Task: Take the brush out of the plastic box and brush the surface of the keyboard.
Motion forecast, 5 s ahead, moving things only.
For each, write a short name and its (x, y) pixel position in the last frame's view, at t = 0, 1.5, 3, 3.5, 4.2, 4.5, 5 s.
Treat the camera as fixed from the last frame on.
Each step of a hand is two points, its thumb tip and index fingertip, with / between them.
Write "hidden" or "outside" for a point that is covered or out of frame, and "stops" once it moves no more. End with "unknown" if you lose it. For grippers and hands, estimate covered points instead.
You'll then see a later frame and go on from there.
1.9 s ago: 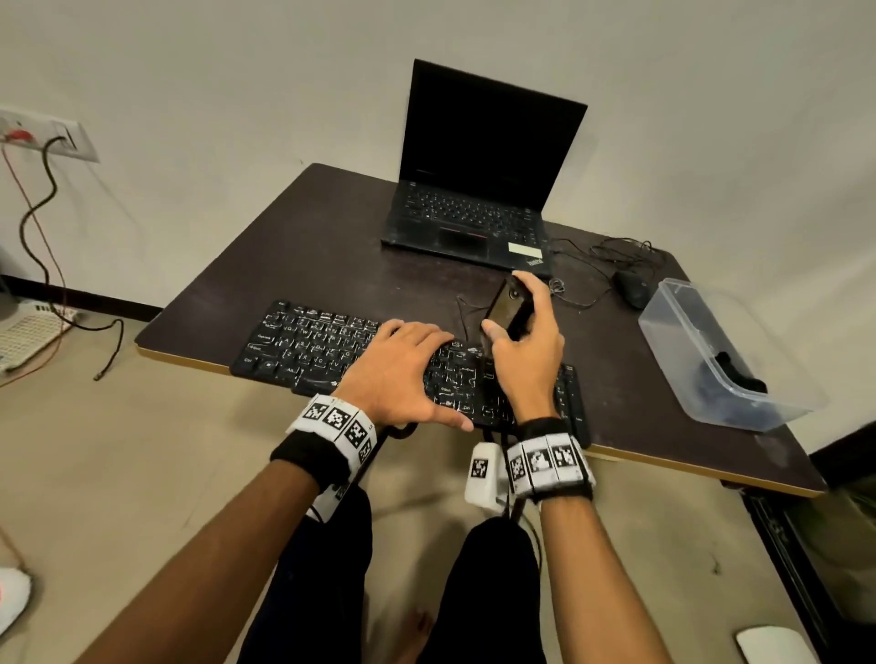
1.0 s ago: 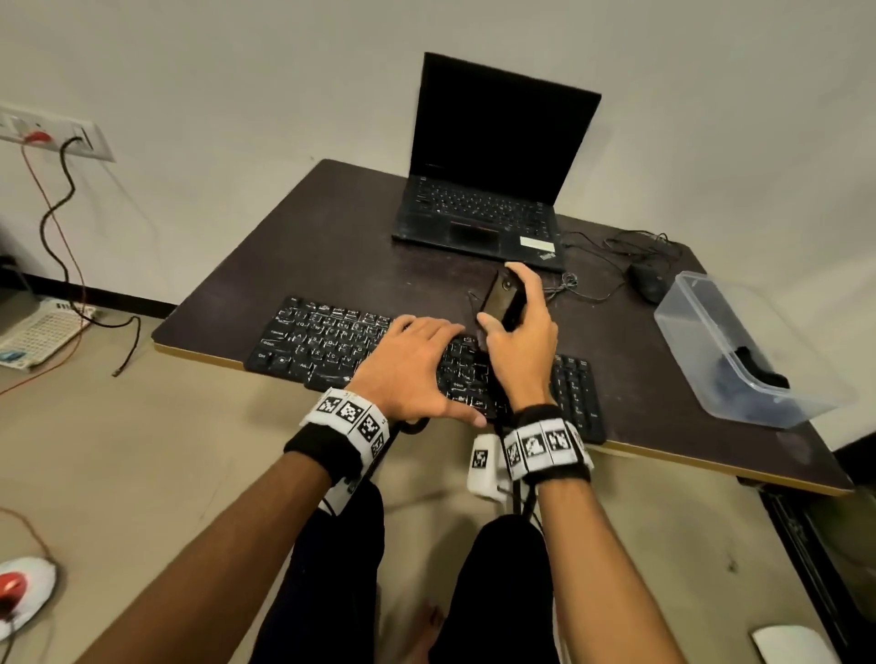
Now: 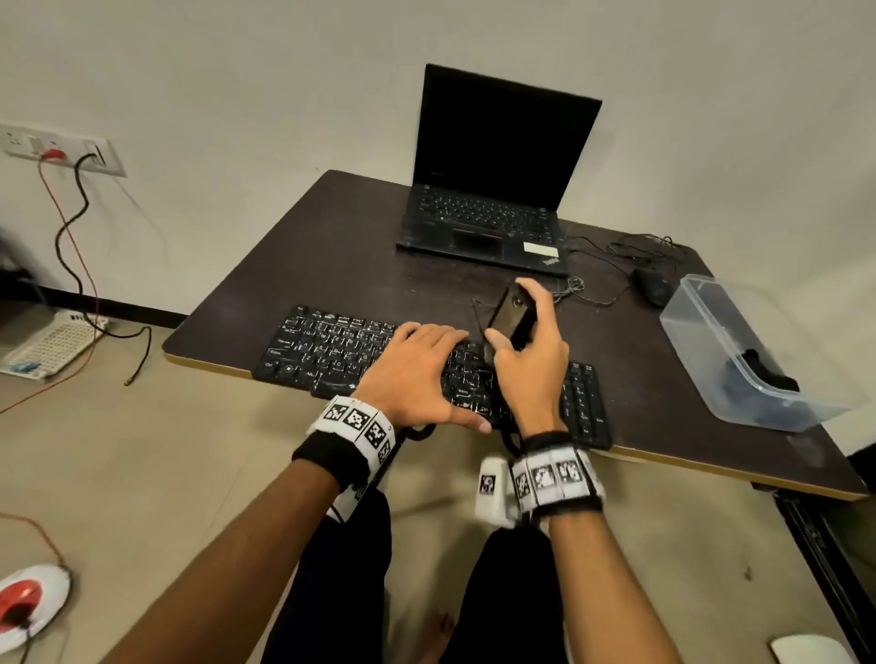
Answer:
black rectangular cleaning brush: (508, 319) (518, 318) (540, 312) (560, 327) (554, 327) (550, 322) (563, 321)
right hand: (490, 336)/(516, 282) (503, 338)/(521, 281) (523, 330)/(542, 275) (539, 342)/(564, 286) (537, 348)/(551, 292) (533, 341)/(546, 285) (545, 341)/(557, 284)

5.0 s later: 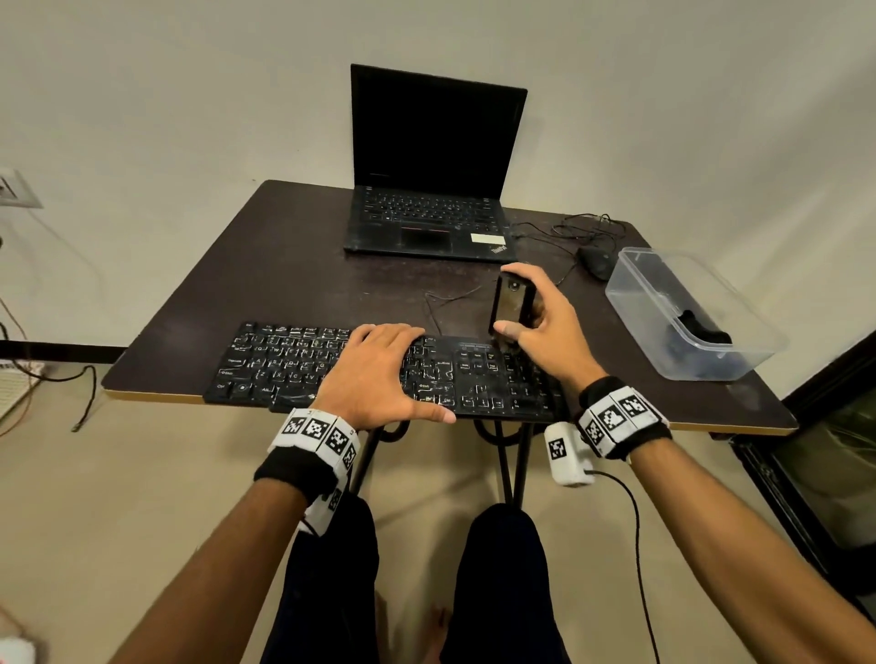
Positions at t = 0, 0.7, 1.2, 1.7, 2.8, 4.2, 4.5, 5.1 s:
black rectangular cleaning brush: (512, 307) (527, 307) (556, 311) (567, 316) (548, 314) (563, 329) (566, 327) (554, 340)
right hand: (498, 328)/(502, 271) (513, 328)/(517, 273) (539, 331)/(549, 275) (550, 333)/(565, 280) (538, 331)/(545, 277) (551, 344)/(557, 290) (554, 347)/(561, 292) (546, 357)/(547, 303)

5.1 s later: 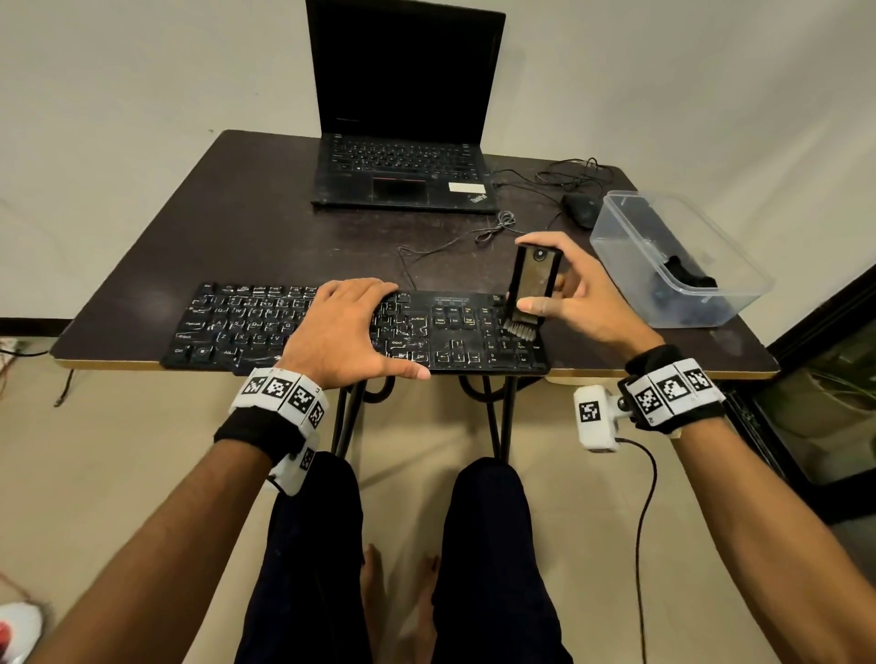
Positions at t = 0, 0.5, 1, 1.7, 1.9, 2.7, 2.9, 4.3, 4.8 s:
black rectangular cleaning brush: (531, 289) (514, 275) (499, 273) (509, 293) (516, 296) (556, 297) (560, 309) (512, 326) (496, 336)
right hand: (524, 307)/(524, 250) (501, 296)/(505, 237) (489, 294)/(486, 236) (497, 316)/(497, 256) (507, 317)/(506, 256) (542, 319)/(551, 257) (545, 332)/(552, 269) (496, 348)/(510, 282) (486, 356)/(485, 288)

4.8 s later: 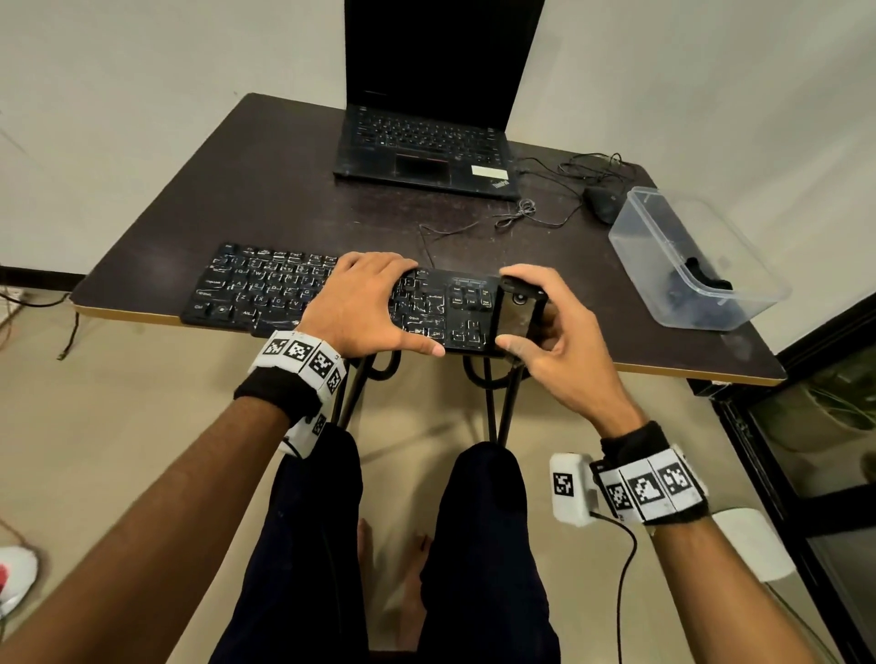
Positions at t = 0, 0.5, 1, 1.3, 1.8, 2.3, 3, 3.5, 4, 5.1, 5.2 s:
black rectangular cleaning brush: (516, 318) (505, 314) (504, 316) (502, 320) (498, 307) (499, 309) (493, 313) (497, 285) (507, 282) (478, 282) (492, 269)
right hand: (503, 338)/(509, 269) (492, 336)/(488, 267) (493, 340)/(489, 271) (492, 346)/(485, 278) (485, 329)/(489, 261) (485, 332)/(496, 264) (477, 337)/(493, 267) (481, 308)/(504, 240) (488, 308)/(508, 241) (469, 301)/(479, 238) (474, 291)/(488, 227)

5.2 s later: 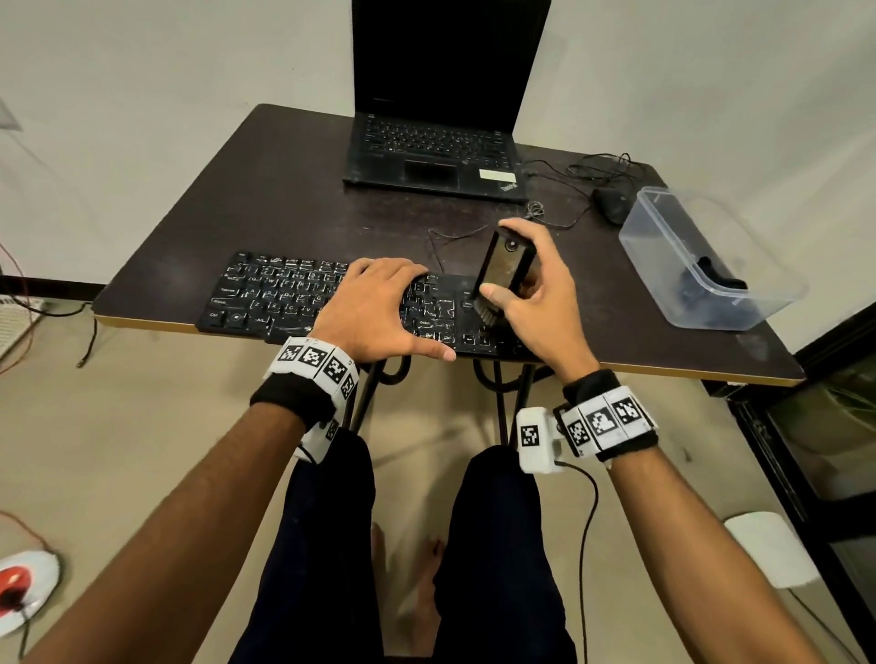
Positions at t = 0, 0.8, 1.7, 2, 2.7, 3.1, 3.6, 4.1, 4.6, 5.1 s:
black rectangular cleaning brush: (502, 272) (467, 269) (481, 291) (473, 311) (499, 304) (525, 305) (539, 312) (505, 329) (507, 325) (527, 317)
right hand: (484, 295)/(497, 231) (456, 288)/(448, 225) (468, 311)/(475, 243) (463, 330)/(463, 259) (484, 326)/(492, 257) (505, 328)/(522, 262) (516, 333)/(548, 271) (493, 345)/(520, 283) (491, 341)/(523, 278) (503, 332)/(541, 273)

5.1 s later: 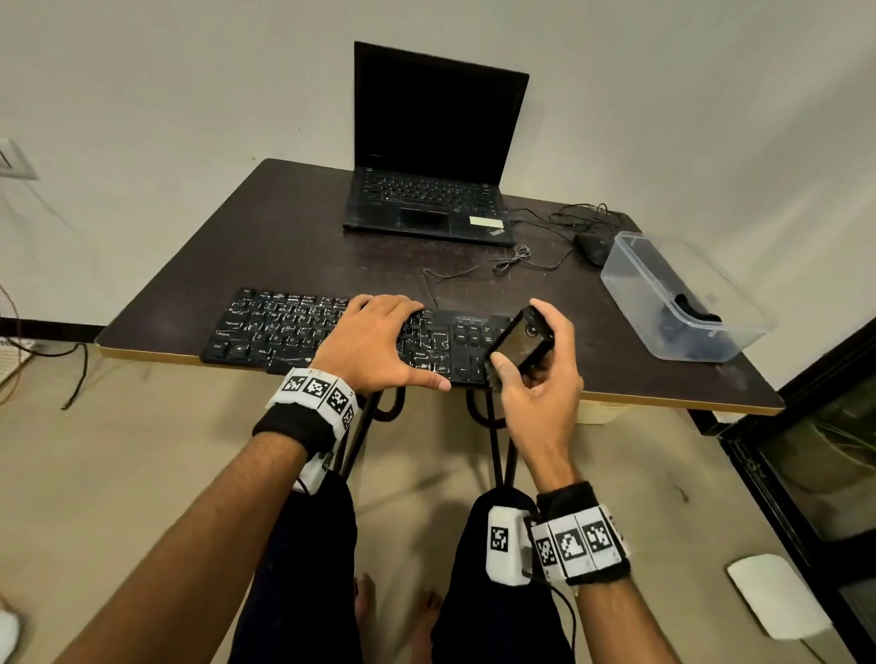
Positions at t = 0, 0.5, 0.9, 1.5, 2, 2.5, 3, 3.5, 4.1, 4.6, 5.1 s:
black rectangular cleaning brush: (517, 346) (499, 340) (513, 343) (525, 338) (523, 334) (506, 339) (524, 334) (513, 325) (509, 327) (520, 326) (520, 337)
black computer keyboard: (382, 340) (392, 341) (425, 344) (421, 343) (426, 344) stops
left hand: (449, 384)/(422, 308) (462, 388)/(435, 310) (491, 387)/(466, 310) (424, 390)/(411, 306) (431, 388)/(414, 306) stops
right hand: (495, 360)/(529, 304) (482, 362)/(502, 298) (498, 364)/(518, 300) (506, 360)/(527, 296) (501, 354)/(528, 295) (488, 361)/(508, 300) (501, 358)/(525, 298) (489, 341)/(521, 284) (486, 345)/(513, 285) (495, 344)/(526, 285) (496, 356)/(524, 299)

